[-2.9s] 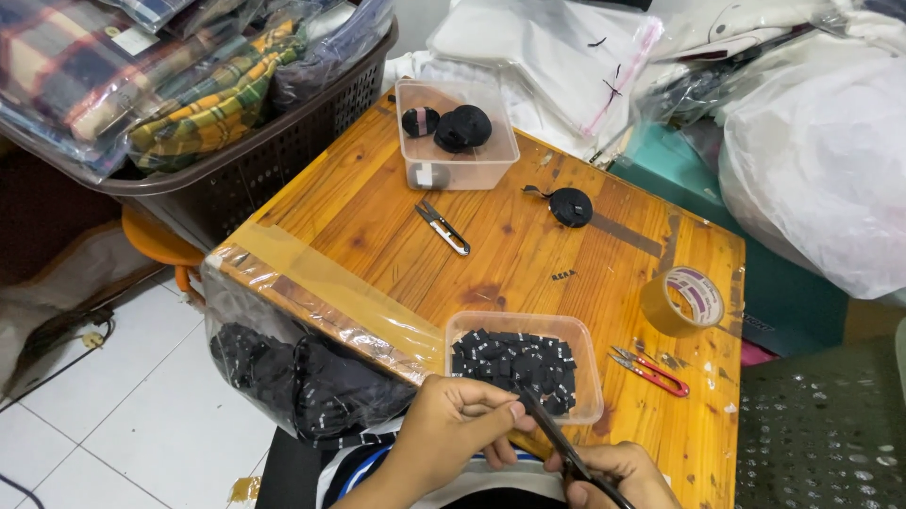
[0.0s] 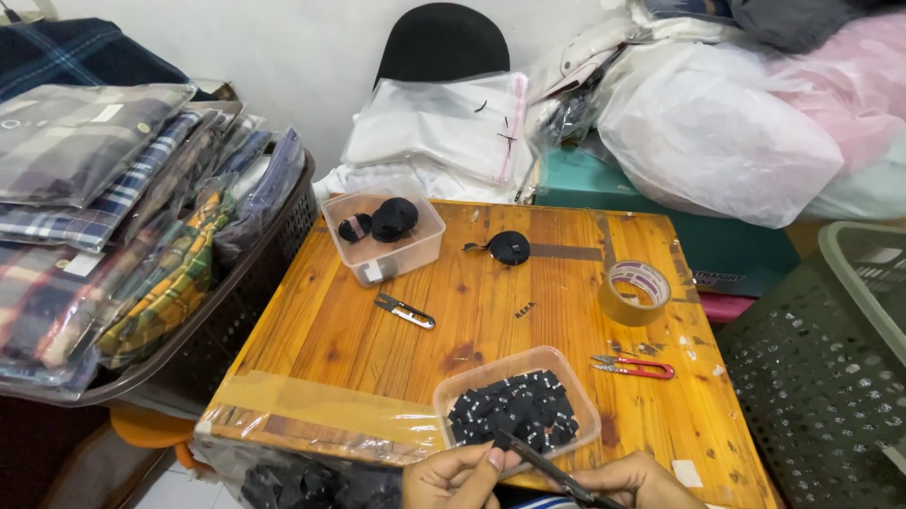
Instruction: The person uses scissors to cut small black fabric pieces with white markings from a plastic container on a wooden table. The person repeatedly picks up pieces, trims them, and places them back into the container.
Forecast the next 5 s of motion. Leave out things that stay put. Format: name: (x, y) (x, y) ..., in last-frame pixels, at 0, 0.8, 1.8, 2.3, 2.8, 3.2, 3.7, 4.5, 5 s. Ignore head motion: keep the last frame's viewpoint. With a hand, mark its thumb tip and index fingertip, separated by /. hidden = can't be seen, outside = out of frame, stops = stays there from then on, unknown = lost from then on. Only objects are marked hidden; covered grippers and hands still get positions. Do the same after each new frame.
large black scissors: (569, 484) (574, 483) (595, 423) (606, 477) (593, 484) (583, 489) (586, 495) (590, 430) (609, 495)
black fabric label strip: (503, 440) (505, 440) (536, 458) (498, 440) (505, 444) (506, 447) (505, 449) (537, 469) (499, 450)
left hand: (498, 450)/(509, 442) (503, 447)/(519, 455) (520, 481)/(522, 474) (500, 461)/(503, 452) (499, 454)/(506, 452) (504, 454)/(517, 456) (503, 454)/(515, 458) (526, 479)/(538, 491) (494, 457)/(516, 465)
right hand: outside/(546, 479) outside/(550, 482) (557, 437)/(561, 397) (626, 494)/(587, 451) unknown

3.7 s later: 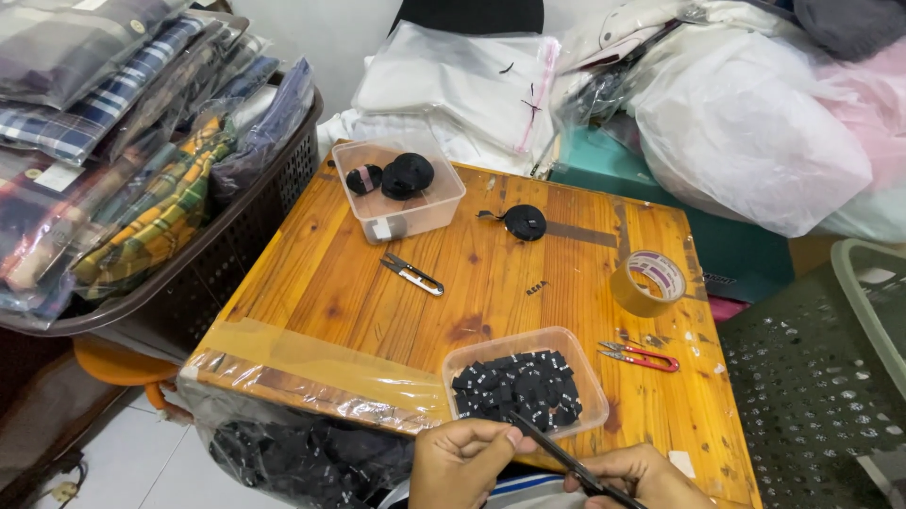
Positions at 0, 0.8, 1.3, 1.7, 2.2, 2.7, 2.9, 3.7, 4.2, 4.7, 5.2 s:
large black scissors: (583, 475) (602, 415) (612, 479) (607, 481) (587, 480) (582, 480) (588, 482) (609, 414) (630, 474) (596, 487) (586, 484)
black fabric label strip: (517, 426) (547, 448) (515, 427) (506, 418) (524, 426) (515, 425) (519, 423) (547, 448) (520, 430) (533, 436) (524, 436)
left hand: (514, 430)/(525, 435) (539, 458)/(550, 470) (510, 433)/(530, 443) (499, 425)/(515, 430) (521, 433)/(536, 439) (515, 430)/(529, 442) (515, 430)/(527, 439) (543, 467)/(550, 464) (517, 445)/(518, 447) (529, 444)/(535, 450) (521, 442)/(531, 450)
right hand: (581, 506)/(561, 483) (556, 434)/(569, 393) outside/(587, 476) outside/(582, 485) outside/(567, 497) (570, 500)/(563, 503) outside/(564, 498) (560, 446)/(574, 401) (654, 460)/(597, 463) outside/(571, 494) outside/(566, 508)

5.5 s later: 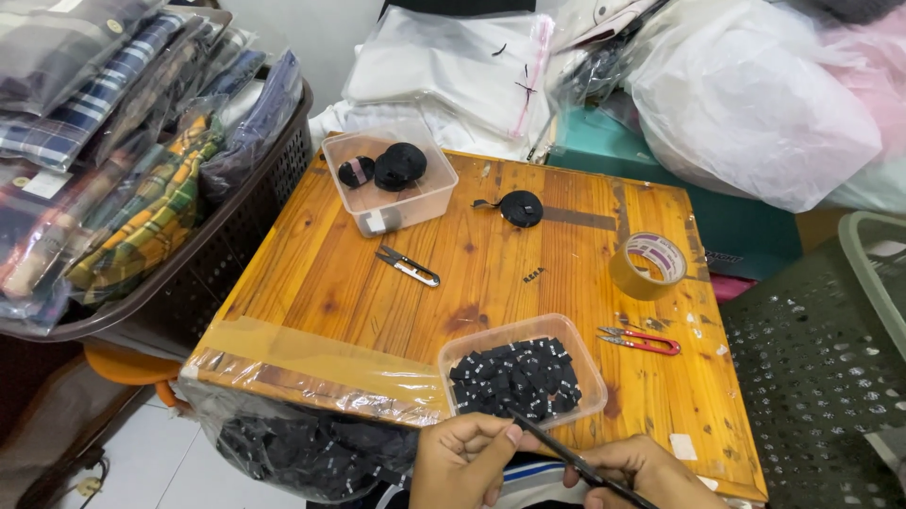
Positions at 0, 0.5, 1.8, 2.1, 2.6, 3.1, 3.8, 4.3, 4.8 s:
large black scissors: (582, 468) (581, 419) (619, 398) (606, 408) (643, 424) (618, 444) (587, 469) (593, 457) (573, 412)
black fabric label strip: (517, 421) (537, 438) (561, 425) (562, 424) (497, 444) (516, 423) (519, 421) (510, 415) (526, 433)
left hand: (517, 427)/(528, 440) (536, 443)/(546, 465) (539, 452)/(546, 460) (547, 462)/(548, 438) (524, 442)/(528, 441) (517, 432)/(530, 427) (518, 431)/(536, 432) (509, 423)/(528, 419) (528, 442)/(548, 444)
right hand: (577, 499)/(565, 494) (538, 455)/(551, 405) (566, 418)/(591, 385) (549, 434)/(573, 401) (634, 442)/(608, 410) unknown

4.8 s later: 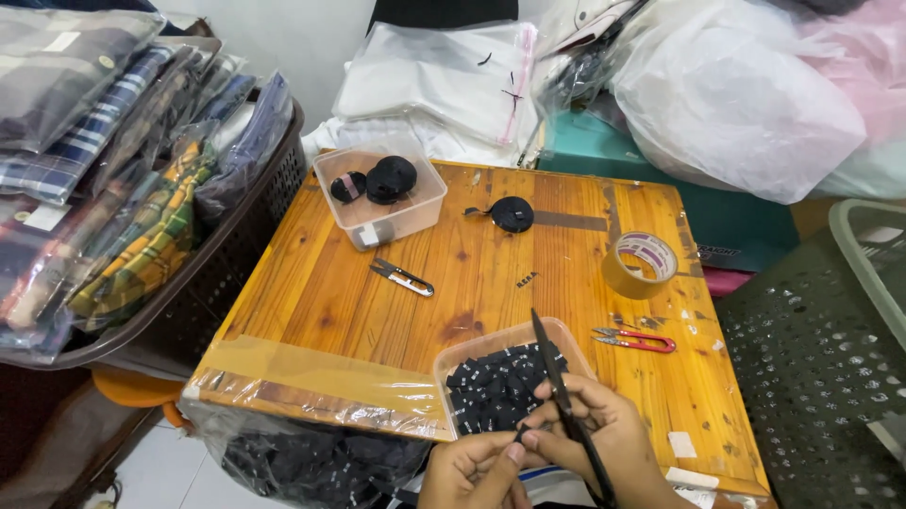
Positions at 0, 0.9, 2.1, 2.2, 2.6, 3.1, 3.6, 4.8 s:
large black scissors: (568, 413) (610, 477) (582, 470) (583, 470) (565, 408) (601, 415) (564, 408) hidden
black fabric label strip: (521, 436) (508, 413) (507, 419) (506, 420) (498, 416) (492, 412) (515, 430) (506, 416)
left hand: (523, 445)/(544, 445) (503, 429)/(508, 428) (505, 427)/(513, 426) (504, 427)/(512, 426) (495, 421)/(509, 421) (490, 416)/(500, 418) (505, 436)/(518, 439) (502, 432)/(506, 424)
right hand: (528, 439)/(536, 394) (602, 506)/(587, 466) (573, 495)/(559, 487) (574, 497)/(562, 488) (564, 432)/(545, 408) (630, 411)/(578, 430) (526, 443)/(534, 393) unknown

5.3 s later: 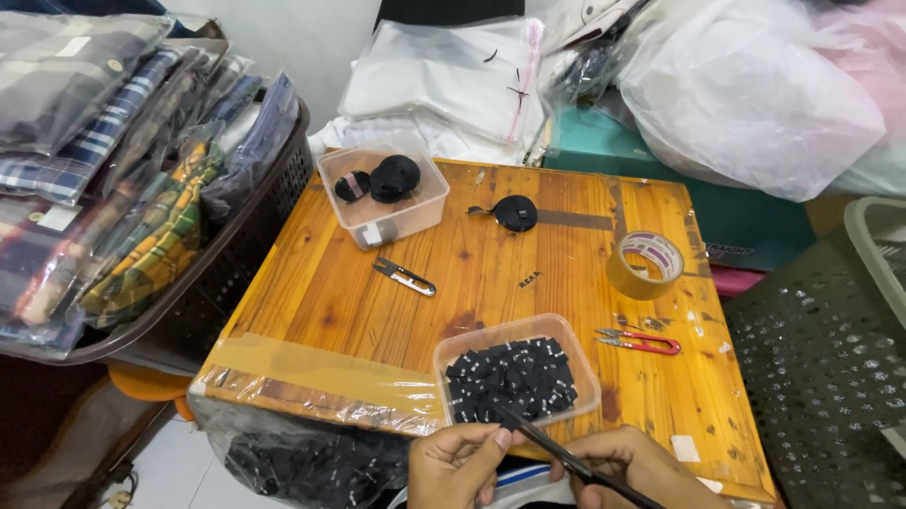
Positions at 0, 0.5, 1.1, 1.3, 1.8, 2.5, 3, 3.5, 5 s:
large black scissors: (573, 462) (572, 464) (589, 432) (572, 418) (619, 405) (586, 472) (582, 471) (586, 460) hidden
black fabric label strip: (510, 421) (506, 423) (510, 425) (529, 437) (527, 429) (514, 422) (508, 427) (503, 421) (512, 426)
left hand: (506, 434)/(516, 433) (505, 432)/(514, 435) (509, 433)/(525, 436) (521, 442)/(533, 445) (517, 445)/(529, 453) (507, 435)/(525, 440) (509, 435)/(524, 443) (502, 427)/(515, 429) (507, 440)/(524, 451)
right hand: (570, 489)/(554, 484) (558, 490)/(553, 487) (560, 463)/(543, 416) (533, 449)/(540, 396) (595, 445)/(584, 388) outside/(567, 491) (571, 503)/(566, 491) (565, 496)/(563, 483) unknown

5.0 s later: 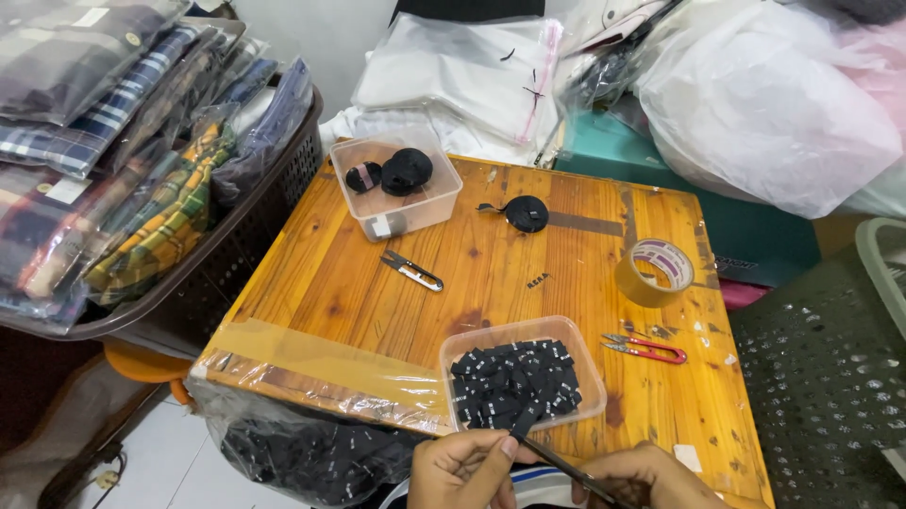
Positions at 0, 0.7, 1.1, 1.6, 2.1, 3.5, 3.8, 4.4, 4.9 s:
large black scissors: hidden (578, 474) (594, 445) (591, 411) (631, 455) (599, 446) (579, 441) (611, 404) (590, 482)
black fabric label strip: (521, 426) (515, 429) (510, 423) (535, 433) (517, 422) (507, 428) (543, 469) (550, 449) (504, 417)
left hand: (515, 439)/(532, 451) (514, 438)/(531, 447) (506, 428)/(521, 430) (531, 445)/(546, 441) (510, 439)/(521, 433) (507, 430)/(519, 423) (542, 466)/(520, 407) (538, 466)/(542, 465) (495, 432)/(498, 434)

